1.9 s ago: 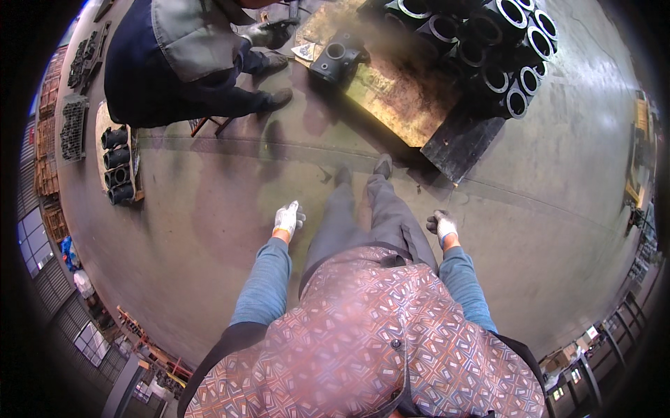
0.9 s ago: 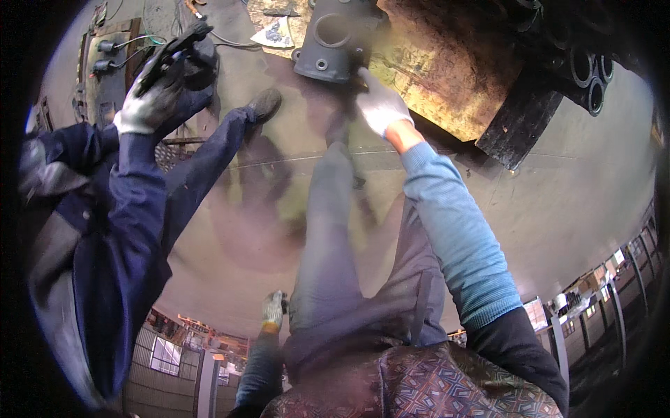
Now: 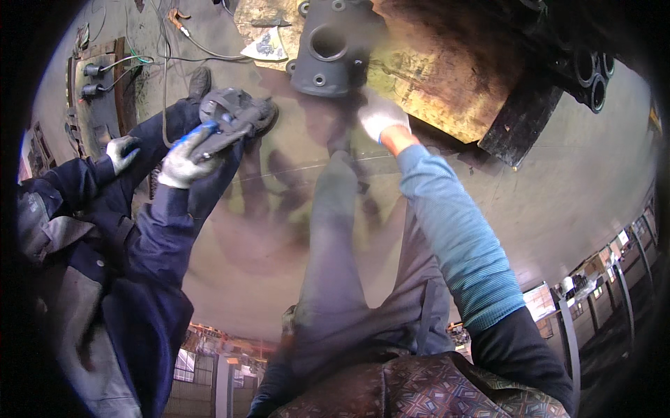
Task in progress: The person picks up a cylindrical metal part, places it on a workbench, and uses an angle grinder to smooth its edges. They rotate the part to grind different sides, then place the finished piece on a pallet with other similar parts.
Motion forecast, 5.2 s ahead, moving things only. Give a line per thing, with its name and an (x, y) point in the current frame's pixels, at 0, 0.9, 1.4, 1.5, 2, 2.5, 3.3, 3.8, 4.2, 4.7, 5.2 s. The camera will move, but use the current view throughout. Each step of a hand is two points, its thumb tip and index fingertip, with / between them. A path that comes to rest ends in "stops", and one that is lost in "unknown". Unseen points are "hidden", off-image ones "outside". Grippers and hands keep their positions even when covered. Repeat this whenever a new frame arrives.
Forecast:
dark gray cylindrical metal housing: (331, 47) (331, 47) (331, 47) (331, 47) (331, 47) (331, 47) (331, 47) (328, 48) (341, 91) (407, 277) (469, 328)
left hand: (297, 304)/(298, 302) (309, 298)/(308, 296) (310, 300)/(306, 299) (310, 300)/(307, 298) (309, 300)/(306, 298) (309, 302)/(305, 301) (276, 184)/(283, 183) (285, 93)/(304, 80) (268, 120)/(281, 106) (258, 254)/(299, 214) (365, 351)/(384, 278)
right hand: (368, 106)/(367, 86) (441, 238)/(441, 225) (403, 198)/(402, 180) (404, 206)/(404, 188) (418, 214)/(416, 202) (415, 223)/(414, 213) (409, 121)/(413, 120) outside (403, 19)/(388, 30) (539, 245)/(519, 217) (577, 307)/(553, 283)

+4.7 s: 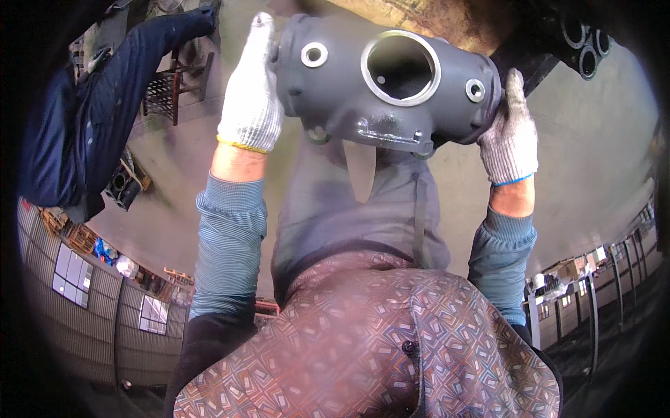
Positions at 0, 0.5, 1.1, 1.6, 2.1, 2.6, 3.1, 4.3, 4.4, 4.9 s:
dark gray cylindrical metal housing: (387, 84) (458, 157) (472, 192) (523, 256) (553, 286) (583, 271) (611, 257) (643, 230) (644, 231) (650, 226)
left hand: (264, 19)/(299, 25) (345, 37)/(366, 35) (391, 46)/(408, 53) (523, 153)/(510, 138) (577, 253)/(567, 241) (601, 241)/(594, 234) (623, 239)/(622, 230) (650, 221)/(647, 219) (651, 222)/(648, 221) (655, 218)/(653, 215)
right hand: (513, 82)/(492, 68) (571, 169)/(538, 142) (561, 236)/(536, 203) (549, 287)/(540, 260) (545, 299)/(541, 281) (564, 287)/(563, 275) (599, 269)/(599, 261) (637, 237)/(636, 232) (638, 237)/(637, 233) (645, 232)/(645, 227)

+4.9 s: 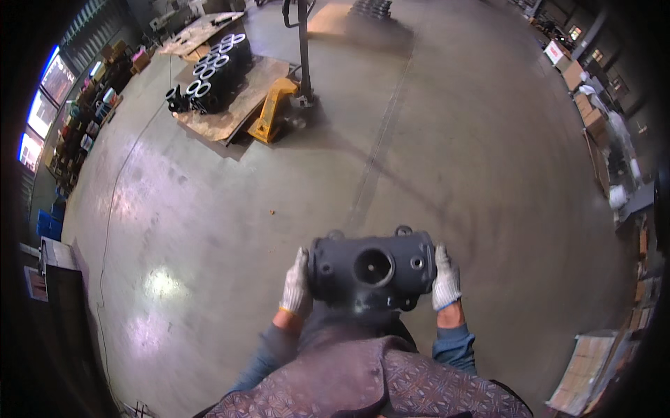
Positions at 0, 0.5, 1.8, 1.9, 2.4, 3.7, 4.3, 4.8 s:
dark gray cylindrical metal housing: (371, 270) (388, 68) outside outside outside (204, 7) (201, 13) (202, 12)
left hand: (299, 251)/(316, 252) (343, 66)/(346, 74) outside/(280, 3) outside/(276, 1) outside (201, 15)/(203, 18) (198, 20)/(201, 23) (202, 26)/(204, 26)
right hand: (442, 243)/(425, 248) (433, 67)/(423, 76) outside outside outside (201, 5)/(203, 8) (198, 13)/(199, 16) (198, 8)/(198, 11)

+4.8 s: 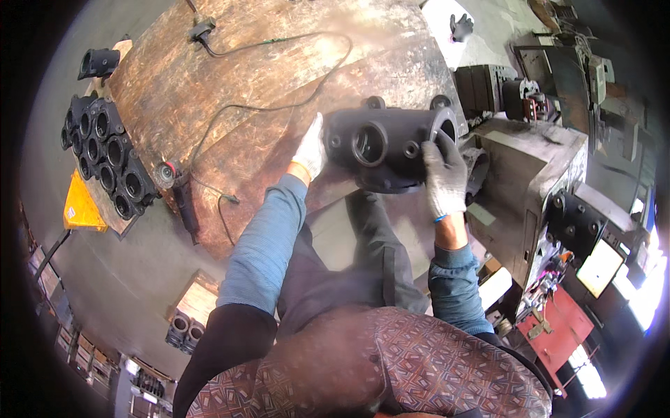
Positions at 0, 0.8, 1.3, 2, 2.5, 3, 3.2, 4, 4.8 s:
dark gray cylindrical metal housing: (389, 144) (357, 146) stops
black and red angle grinder: (180, 195) (180, 182) (189, 217) (384, 248) (415, 273) (396, 249) (393, 225) (365, 174) (365, 169)
left hand: (316, 113)/(340, 119) (198, 209)/(177, 207) (207, 231)/(204, 228) (350, 294)/(329, 248) (389, 316)/(373, 278) (376, 297)/(373, 265) (369, 276)/(366, 248) (359, 247)/(350, 217) (363, 232)/(357, 208)
right hand: (426, 143)/(432, 130) (310, 230)/(317, 209) (257, 268)/(267, 243) (381, 257)/(366, 235) (428, 247)/(401, 238) (381, 235)/(398, 225) (372, 217)/(397, 212) (336, 182)/(373, 169) (341, 178)/(375, 162)

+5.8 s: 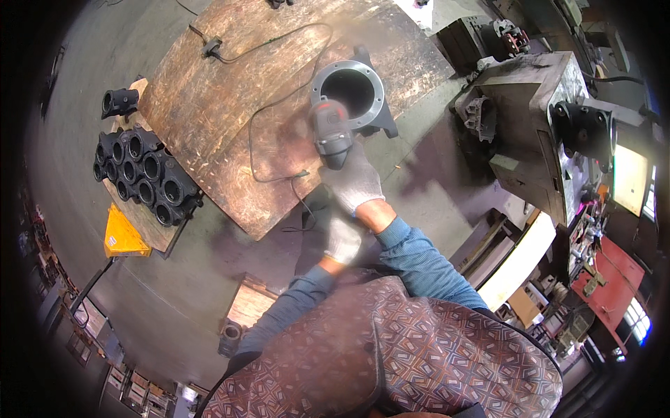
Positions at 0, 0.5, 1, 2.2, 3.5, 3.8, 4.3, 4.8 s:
black and red angle grinder: (335, 148) (357, 153) (380, 135) (325, 106) (396, 126) (305, 137) (222, 148) (215, 127)
left hand: (364, 216)/(358, 206) (368, 222)/(363, 209) (393, 211)/(375, 187) (344, 185)/(345, 173) (410, 196)/(386, 168) (347, 199)/(338, 179) (251, 173)/(242, 176) (238, 148)/(224, 152)
right hand: (328, 169)/(348, 148) (351, 173)/(372, 151) (369, 148)/(392, 136) (321, 123)/(339, 109) (379, 129)/(389, 119) (297, 148)/(299, 138) (280, 171)/(285, 156) (378, 213)/(387, 206)

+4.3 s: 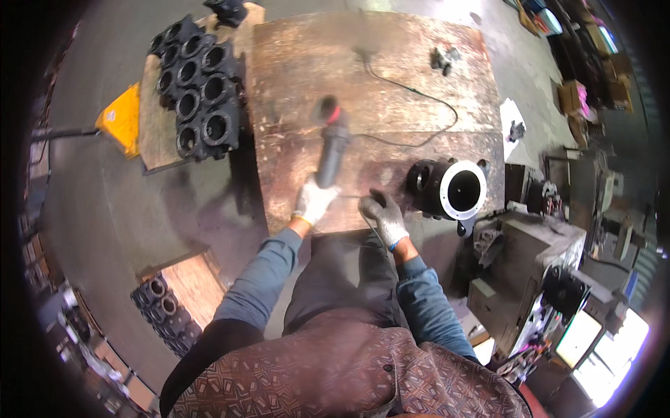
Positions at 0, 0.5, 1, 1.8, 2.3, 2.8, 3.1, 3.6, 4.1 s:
black and red angle grinder: (333, 144) (315, 113) (306, 117) (314, 122) stops
left hand: (340, 185)/(324, 179) (318, 147)/(301, 139) (304, 147)/(282, 141) (367, 205)/(348, 203) (360, 212)/(350, 210) (376, 215)/(364, 214) (388, 209)/(384, 211) (420, 222)/(430, 226) (396, 207)/(401, 207)
right hand: (366, 203)/(372, 192) (399, 280)/(404, 277) (453, 259)/(450, 257) (485, 173)/(482, 170) (483, 163)/(474, 164) (484, 183)/(478, 176) (488, 172)/(477, 168) (479, 157)/(465, 153) (481, 147)/(460, 151)

